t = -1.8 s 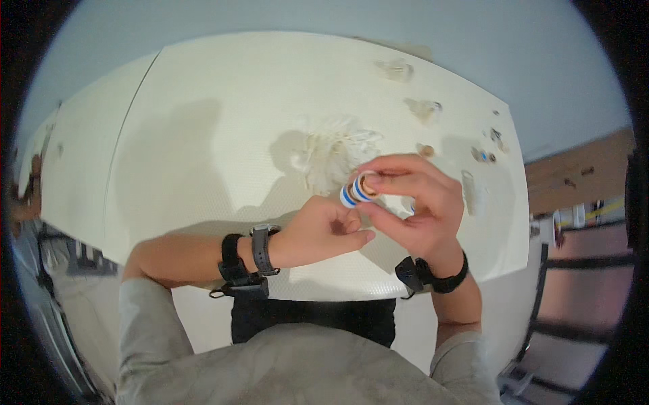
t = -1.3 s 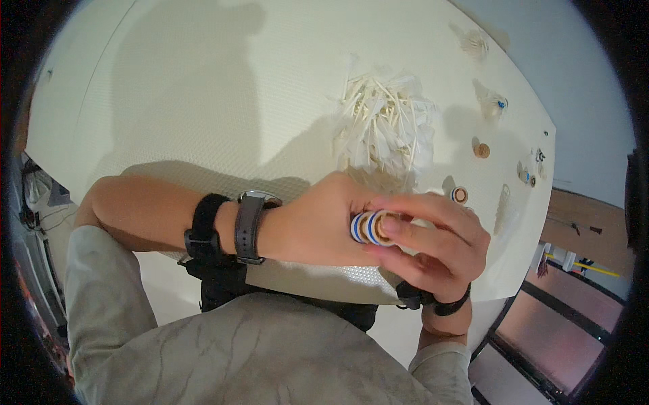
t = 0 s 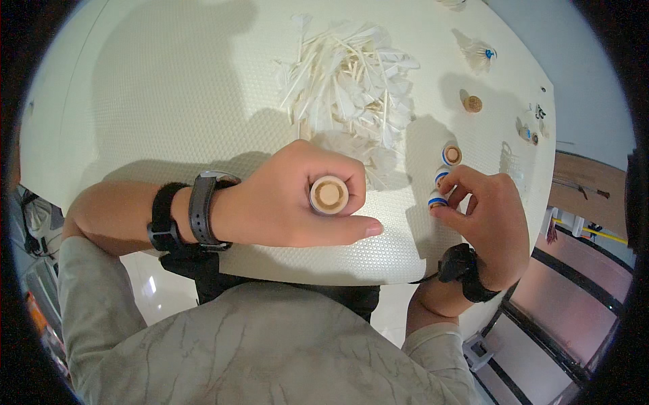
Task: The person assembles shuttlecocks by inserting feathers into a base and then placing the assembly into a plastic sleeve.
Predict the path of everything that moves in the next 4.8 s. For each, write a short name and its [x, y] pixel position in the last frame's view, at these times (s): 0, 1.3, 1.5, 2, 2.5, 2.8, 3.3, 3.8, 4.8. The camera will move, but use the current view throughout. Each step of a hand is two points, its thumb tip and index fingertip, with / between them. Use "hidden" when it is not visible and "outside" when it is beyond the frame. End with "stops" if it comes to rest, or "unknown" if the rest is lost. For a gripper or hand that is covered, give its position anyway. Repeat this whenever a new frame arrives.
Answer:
blue-banded shuttlecock cork base: [329, 194] [340, 199] [348, 202] [344, 204] [341, 205] [341, 205] [338, 207] [335, 209] hidden
blue-banded shuttlecock cork base: [438, 201] [419, 197] [414, 212] [377, 207] [377, 203] [373, 209] [336, 204] [376, 220] [330, 215]
left hand: [365, 237]/[327, 218] [375, 238]/[339, 220] [376, 243]/[354, 221] [371, 245]/[376, 218] [367, 242]/[356, 224] [363, 246]/[370, 222] [364, 245]/[373, 217] [367, 256]/[365, 234] [360, 261]/[343, 233]
right hand: [436, 208]/[444, 189] [404, 233]/[409, 186] [381, 242]/[397, 185] [368, 229]/[373, 196] [367, 230]/[372, 208] [368, 225]/[375, 207] [344, 222]/[339, 208] [365, 247]/[365, 236] [348, 238]/[333, 225]

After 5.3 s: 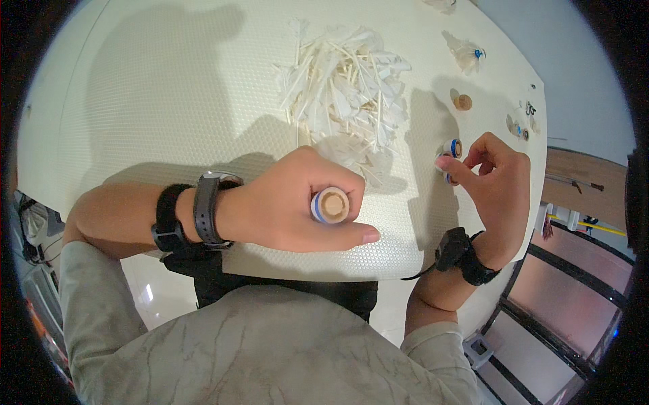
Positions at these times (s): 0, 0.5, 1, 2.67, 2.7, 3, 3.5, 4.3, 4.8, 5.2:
blue-banded shuttlecock cork base: [449, 174] [446, 154] [357, 212] [338, 208] [338, 208] [336, 205] [327, 204] [334, 200] [341, 201] [341, 203]
blue-banded shuttlecock cork base: [454, 148] [454, 148] [454, 148] [454, 148] [454, 148] [454, 148] [454, 148] [447, 153] [378, 198] [370, 195]
left hand: [364, 242]/[329, 227] [366, 241]/[324, 226] [368, 245]/[348, 225] [356, 248]/[348, 225] [355, 248]/[347, 225] [359, 244]/[350, 224] [358, 241]/[348, 227] [372, 229]/[321, 225] [370, 233]/[332, 226] [369, 234]/[337, 228]
right hand: [442, 159]/[471, 169] [447, 164]/[464, 159] [375, 224]/[365, 207] [349, 225]/[341, 212] [348, 223]/[341, 209] [349, 227]/[345, 218] [357, 230]/[341, 205] [442, 168]/[454, 142] [378, 215]/[379, 169] [375, 209]/[362, 195]

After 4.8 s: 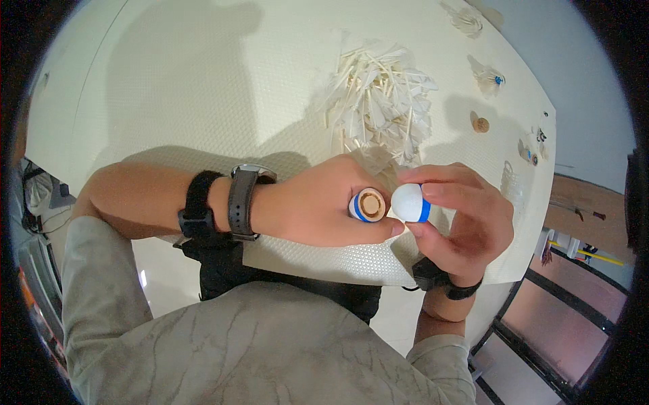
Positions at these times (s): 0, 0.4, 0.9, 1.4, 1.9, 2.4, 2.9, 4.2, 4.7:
blue-banded shuttlecock cork base: [368, 205] [367, 207] [355, 209] [364, 203] [361, 187] [374, 192] [384, 196] [392, 191] [379, 195]
blue-banded shuttlecock cork base: [411, 202] [405, 199] [378, 199] [384, 188] [385, 177] hidden hidden hidden hidden
blue-banded shuttlecock cork base: hidden hidden hidden hidden hidden [467, 188] [416, 196] [410, 171] [398, 175]
left hand: [391, 237]/[357, 227] [390, 238]/[360, 230] [388, 241]/[377, 226] [393, 246]/[396, 220] [399, 200]/[381, 216] [390, 215]/[369, 215] [411, 224]/[371, 235] [405, 169]/[411, 195] [391, 174]/[393, 204]
right hand: [404, 220]/[413, 178] [403, 214]/[397, 199] [381, 216]/[380, 200] [393, 205]/[393, 191] [416, 196]/[425, 156] [454, 204]/[469, 182] [406, 219]/[424, 195] [458, 148]/[470, 122] [476, 124]/[487, 112]

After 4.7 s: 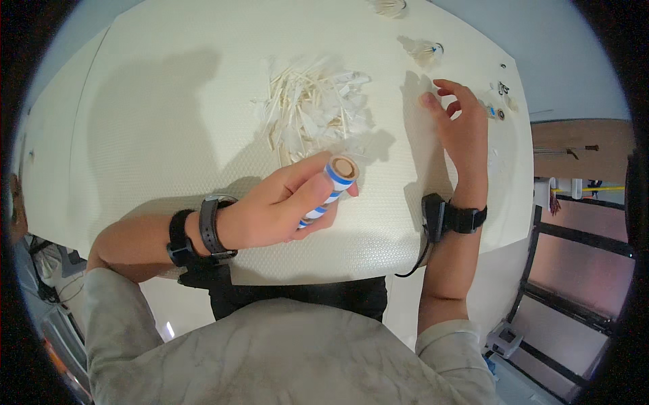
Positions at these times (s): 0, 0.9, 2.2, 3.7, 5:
blue-banded shuttlecock cork base: [341, 171] [327, 169] [344, 166] stops
white plastic shuttlecock cage: hidden [483, 144] [441, 96] [403, 112] [403, 112]
white plastic shuttlecock cage: hidden hidden hidden [462, 112] [443, 123]
right hand: [425, 100]/[434, 83] [466, 150]/[477, 127] [434, 110]/[451, 97] [450, 120]/[460, 113] [459, 120]/[467, 114]

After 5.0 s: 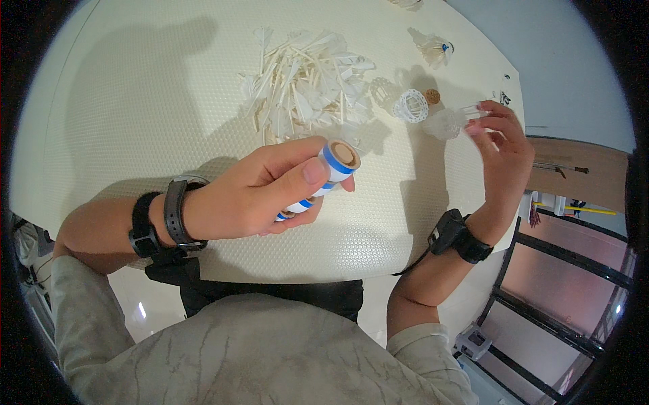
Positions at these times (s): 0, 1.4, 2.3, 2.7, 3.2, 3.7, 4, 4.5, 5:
white plastic shuttlecock cage: [446, 124] [441, 125] [441, 125] [441, 125] [441, 125] [441, 125] [441, 125] [446, 105] [426, 108]
white plastic shuttlecock cage: hidden [468, 122] [447, 126] [447, 126] [447, 126] [447, 126] [447, 126] [462, 104] [433, 105]
white plastic shuttlecock cage: hidden [461, 169] [461, 169] [480, 129] [441, 113] [428, 113] [420, 114] stops
left hand: [324, 154]/[344, 192] [322, 152]/[344, 190] [322, 156]/[342, 193] [317, 161]/[338, 196] [330, 159]/[349, 195] [331, 160]/[349, 194] [330, 164]/[349, 196] stops
right hand: [464, 124]/[472, 119] [454, 137]/[474, 104] [447, 178]/[468, 140] [463, 132]/[477, 108] [422, 114]/[431, 93] [400, 111]/[405, 73] [444, 131]/[462, 93] [453, 123]/[465, 102] [415, 138]/[428, 111]

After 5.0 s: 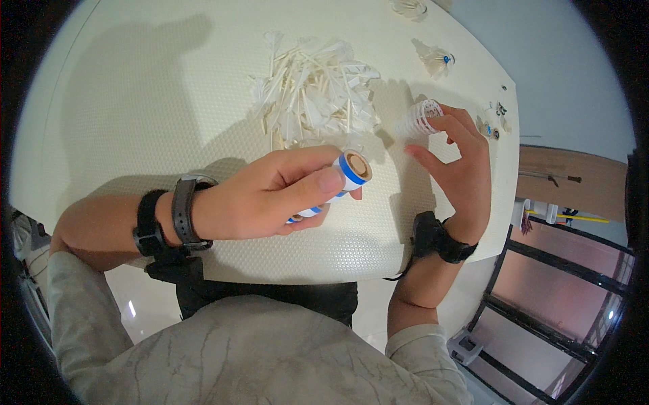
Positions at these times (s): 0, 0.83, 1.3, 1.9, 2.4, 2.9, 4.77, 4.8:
blue-banded shuttlecock cork base: [338, 194] hidden hidden [336, 186] [334, 185] [335, 185] [426, 99] [426, 99]
blue-banded shuttlecock cork base: [352, 170] [356, 181] [357, 190] [406, 102] [410, 101] [411, 115] stops
white plastic shuttlecock cage: [409, 127] [385, 161] [380, 175] [421, 98] [423, 99] hidden [413, 131] [413, 131]
white plastic shuttlecock cage: [424, 117] [421, 141] [410, 157] [440, 94] [448, 99] [391, 176] [476, 97] [477, 97]
white plastic shuttlecock cage: [431, 114] [445, 132] [434, 147] [451, 93] [460, 98] [412, 166] [492, 103] [495, 103]
white plastic shuttlecock cage: [416, 122] [405, 150] [396, 165] [430, 96] [437, 98] [371, 190] [433, 103] [433, 103]
left hand: [341, 168]/[354, 198] [347, 186]/[358, 208] [351, 198]/[355, 214] [349, 205]/[357, 217] [346, 201]/[354, 216] [344, 209]/[353, 201] [348, 202]/[357, 206] [347, 203]/[357, 205]
right hand: [412, 145]/[425, 120] [393, 182]/[430, 131] [377, 203]/[416, 150] [412, 108]/[436, 95] [429, 105]/[445, 99] [390, 222]/[404, 176] [463, 100]/[469, 93] [469, 102]/[473, 94]

